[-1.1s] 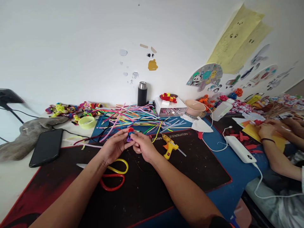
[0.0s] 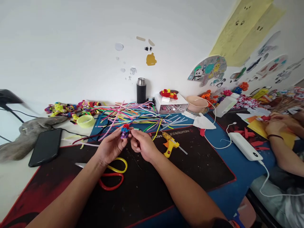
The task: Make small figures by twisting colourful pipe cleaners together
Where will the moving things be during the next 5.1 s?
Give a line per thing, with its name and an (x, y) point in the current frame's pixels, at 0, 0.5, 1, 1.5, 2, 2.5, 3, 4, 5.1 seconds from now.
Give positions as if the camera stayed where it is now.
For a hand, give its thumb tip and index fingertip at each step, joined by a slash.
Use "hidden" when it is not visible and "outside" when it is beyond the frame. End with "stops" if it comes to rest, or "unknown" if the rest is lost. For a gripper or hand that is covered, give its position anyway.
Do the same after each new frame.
left hand: (123, 131)/(127, 126) (122, 132)/(128, 125) (122, 132)/(127, 125) (124, 132)/(127, 125) (126, 132)/(128, 125) (126, 131)/(128, 125) (130, 139)/(129, 125) (133, 139)/(131, 122) (134, 141)/(133, 125)
right hand: (131, 129)/(130, 137) (130, 130)/(129, 138) (130, 130)/(129, 138) (131, 129)/(130, 138) (131, 129)/(132, 137) (132, 129)/(134, 137) (135, 126)/(135, 136) (132, 129)/(135, 139) (130, 130)/(137, 138)

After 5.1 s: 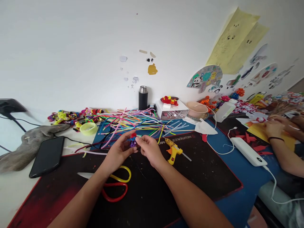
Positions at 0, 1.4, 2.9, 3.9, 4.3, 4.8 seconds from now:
right hand: (135, 136)/(141, 145) (136, 138)/(138, 138) (136, 140)/(135, 139) (139, 136)/(136, 136) stops

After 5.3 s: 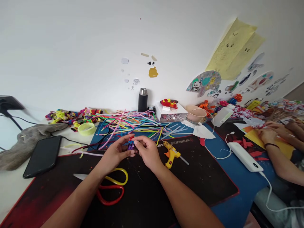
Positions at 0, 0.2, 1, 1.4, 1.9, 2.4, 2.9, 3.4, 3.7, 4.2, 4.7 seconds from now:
right hand: (134, 141)/(132, 141) (136, 139)/(133, 139) (138, 137)/(140, 140) (139, 136)/(141, 143) (136, 139)/(137, 140) (135, 140)/(137, 140) (135, 140)/(136, 141) (134, 141)/(136, 141) (136, 139)/(137, 140) (134, 141)/(135, 142) (135, 139)/(135, 141)

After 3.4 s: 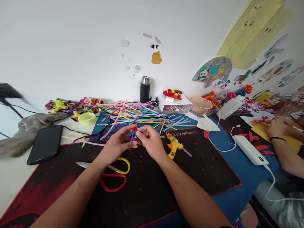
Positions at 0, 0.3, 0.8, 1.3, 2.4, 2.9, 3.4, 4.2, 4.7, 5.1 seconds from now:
left hand: (139, 143)/(138, 126) (139, 143)/(139, 127) (138, 144)/(138, 128) (138, 143)/(137, 126) (136, 137)/(133, 122) (138, 139)/(135, 123) (138, 141)/(137, 125) stops
right hand: (136, 132)/(138, 133) (138, 130)/(139, 131) (136, 132)/(137, 133) (137, 130)/(137, 132) (138, 127)/(137, 130) (135, 129)/(136, 136) (134, 131)/(136, 136) (136, 130)/(138, 139) stops

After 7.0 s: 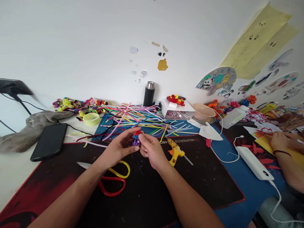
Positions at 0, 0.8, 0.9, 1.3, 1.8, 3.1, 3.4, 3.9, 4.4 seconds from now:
left hand: (139, 148)/(141, 130) (133, 137)/(136, 133) (133, 138)/(136, 133) (133, 138)/(136, 133) (131, 136)/(134, 130) (132, 135)/(135, 130) (134, 146)/(137, 126) (138, 145)/(138, 126) (139, 144)/(139, 127)
right hand: (139, 134)/(140, 142) (136, 136)/(134, 140) (136, 136)/(133, 140) (137, 135)/(135, 141) (140, 133)/(140, 144) stops

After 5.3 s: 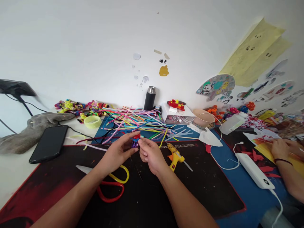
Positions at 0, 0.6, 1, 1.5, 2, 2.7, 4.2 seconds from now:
left hand: (139, 149)/(141, 133) (139, 148)/(141, 132) (138, 149)/(141, 134) (139, 148)/(140, 131) (139, 149)/(140, 131) (135, 139)/(137, 132) (136, 141)/(137, 135)
right hand: (139, 138)/(139, 144) (141, 136)/(144, 147) (141, 137)/(143, 146) (141, 137)/(144, 147) (140, 138)/(141, 145) (140, 138)/(140, 145) (137, 141)/(136, 144)

